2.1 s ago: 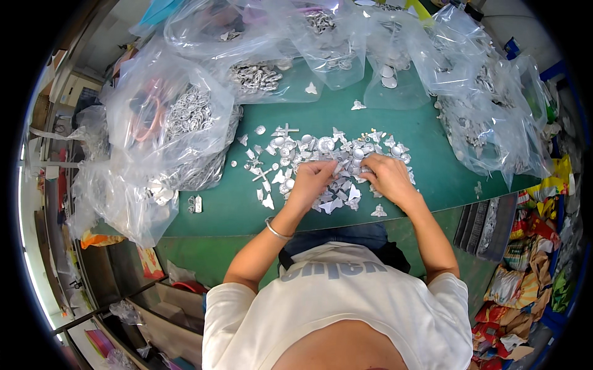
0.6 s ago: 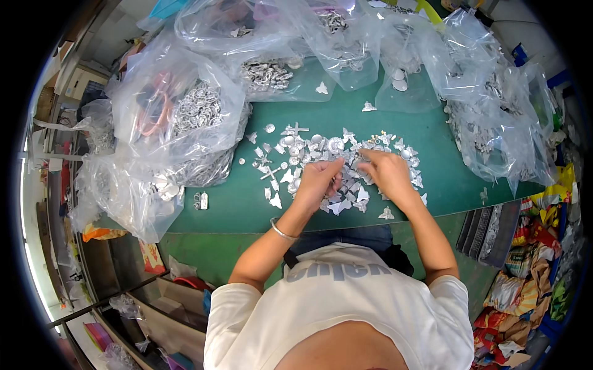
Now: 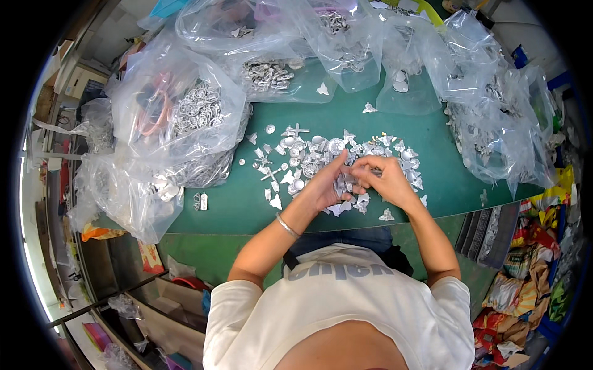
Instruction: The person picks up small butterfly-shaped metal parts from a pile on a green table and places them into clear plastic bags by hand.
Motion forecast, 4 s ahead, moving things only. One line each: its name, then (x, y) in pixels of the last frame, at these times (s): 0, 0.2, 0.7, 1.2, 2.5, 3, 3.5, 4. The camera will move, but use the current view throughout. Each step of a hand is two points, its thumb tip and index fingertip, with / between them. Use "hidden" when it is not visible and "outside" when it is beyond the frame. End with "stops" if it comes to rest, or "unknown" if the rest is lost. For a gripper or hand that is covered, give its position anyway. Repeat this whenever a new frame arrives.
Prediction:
handful of small silver metal parts: (339, 188) (339, 193) (314, 184) hidden (310, 181) (308, 183) (306, 186) hidden
handful of butterfly-shaped metal parts: hidden hidden hidden hidden (385, 182) (397, 182) (409, 182) (420, 182)
left hand: (352, 157)/(361, 175) (351, 174)/(358, 179) (320, 166)/(331, 169) (330, 183)/(323, 169) (306, 160)/(318, 163) (356, 182)/(355, 175) (310, 165)/(323, 176) (357, 179)/(354, 175)
right hand: (357, 172)/(355, 171) (362, 147)/(369, 143) (481, 158)/(480, 162) (397, 166)/(396, 161) (386, 155)/(372, 161) (380, 168)/(376, 166) (359, 174)/(358, 163) (421, 158)/(413, 154)

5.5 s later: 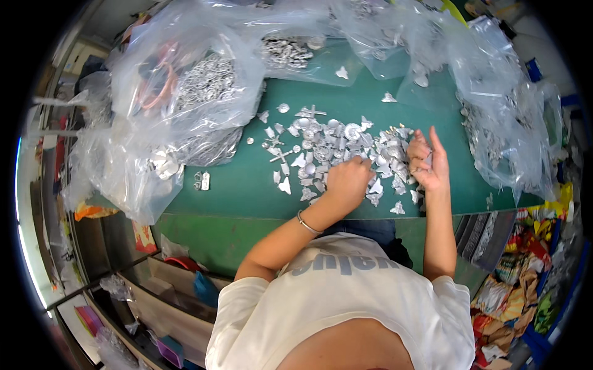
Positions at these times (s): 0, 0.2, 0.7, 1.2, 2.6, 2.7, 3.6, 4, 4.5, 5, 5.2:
handful of small silver metal parts: hidden hidden hidden (363, 178) (360, 194) (359, 193) (357, 198) (330, 202) (320, 201) hidden hidden
handful of butterfly-shaped metal parts: (427, 161) (450, 180) (447, 178) (445, 176) hidden hidden (457, 201) (454, 204) (432, 168) (308, 38) outside
left hand: (371, 175)/(368, 168) (373, 179)/(368, 172) (375, 188)/(371, 174) (372, 180)/(366, 171) (369, 171)/(378, 172) (366, 170)/(377, 173) (369, 178)/(377, 178) (340, 179)/(348, 177) (319, 180)/(328, 181) (284, 194)/(288, 189) (289, 194)/(290, 188)
right hand: (429, 128)/(419, 131) (444, 153)/(437, 155) (422, 187)/(428, 176) (446, 168)/(442, 168) (415, 206)/(425, 201) (416, 205)/(425, 203) (470, 189)/(466, 183) (466, 183)/(461, 192) (431, 137)/(426, 150) (298, 14)/(292, 23) outside

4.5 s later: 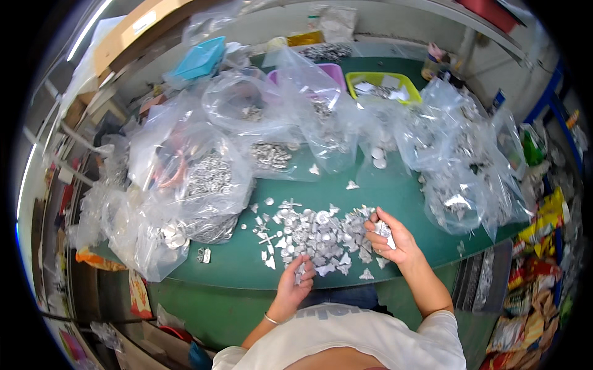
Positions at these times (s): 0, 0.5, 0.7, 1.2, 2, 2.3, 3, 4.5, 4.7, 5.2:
handful of small silver metal parts: (300, 274) hidden hidden hidden hidden (330, 241) (311, 279) (296, 290) stops
handful of butterfly-shaped metal parts: (385, 234) (284, 145) (258, 107) hidden hidden hidden hidden hidden hidden hidden
left hand: (298, 257)/(306, 258) (271, 270)/(274, 265) (275, 270)/(277, 265) (271, 266)/(274, 263) (350, 221)/(346, 213) (338, 224)/(344, 225) (317, 260)/(326, 260) (298, 272)/(307, 270) stops
right hand: (381, 209)/(377, 220) (276, 125)/(272, 133) (261, 88)/(255, 94) (334, 185)/(327, 183) (386, 228)/(387, 220) (370, 217)/(370, 205) (354, 221)/(352, 209) (355, 209)/(368, 204) (355, 209)/(364, 202) (345, 194)/(351, 204)

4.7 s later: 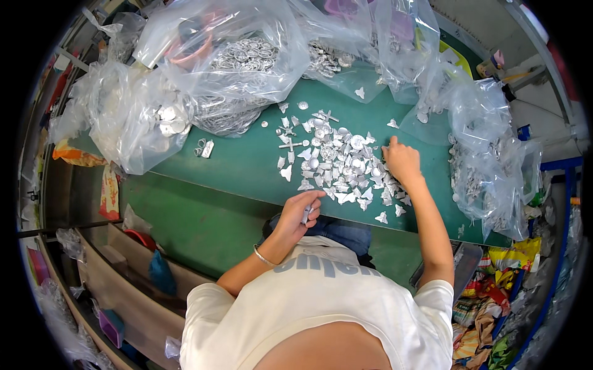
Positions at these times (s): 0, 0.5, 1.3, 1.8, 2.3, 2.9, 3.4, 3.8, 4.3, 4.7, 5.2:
handful of small silver metal parts: (307, 214) (306, 214) (295, 214) (292, 214) (289, 213) (292, 212) (286, 211) (289, 211) (289, 215) (303, 219) (302, 219)
left hand: (315, 194)/(324, 195) (314, 193)/(322, 195) (300, 193)/(310, 193) (296, 192)/(305, 192) (293, 192)/(302, 192) (297, 193)/(305, 189) (286, 190)/(293, 186) (290, 190)/(297, 186) (295, 191)/(302, 189) (310, 195)/(317, 195) (309, 197)/(316, 195)
right hand: (383, 149)/(394, 146) (384, 129)/(383, 142) (358, 133)/(355, 132) (321, 140)/(323, 141) (326, 123)/(326, 136) (338, 185)/(340, 175) (306, 194)/(313, 184) (309, 179)/(315, 179) (431, 181)/(424, 181) (385, 192)/(397, 189) (409, 184)/(408, 187)

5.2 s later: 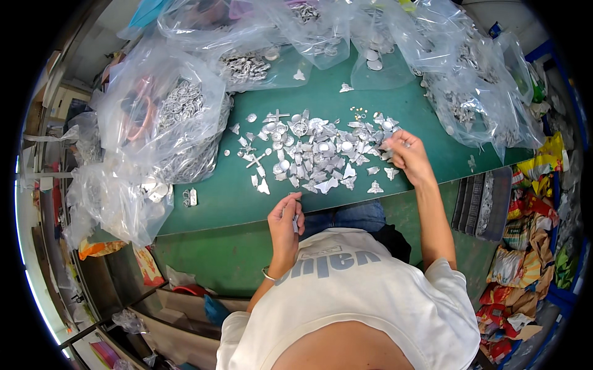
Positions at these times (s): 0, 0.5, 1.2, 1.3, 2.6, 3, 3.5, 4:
handful of small silver metal parts: (296, 223) (299, 224) (299, 223) (300, 222) (297, 215) (266, 201) (275, 199) (160, 209)
handful of butterfly-shaped metal parts: hidden hidden (413, 130) (415, 135) (380, 130) (277, 43) hidden hidden
left hand: (293, 200)/(301, 194) (297, 199)/(305, 195) (298, 199)/(306, 194) (299, 199)/(307, 194) (293, 193)/(301, 188) (265, 187)/(270, 180) (273, 184)/(275, 177) (147, 209)/(148, 202)
right hand: (388, 142)/(389, 144) (381, 140)/(384, 135) (401, 124)/(397, 126) (415, 119)/(408, 122) (376, 115)/(358, 107) (262, 27)/(253, 36) (251, 56)/(246, 56) (374, 116)/(368, 114)

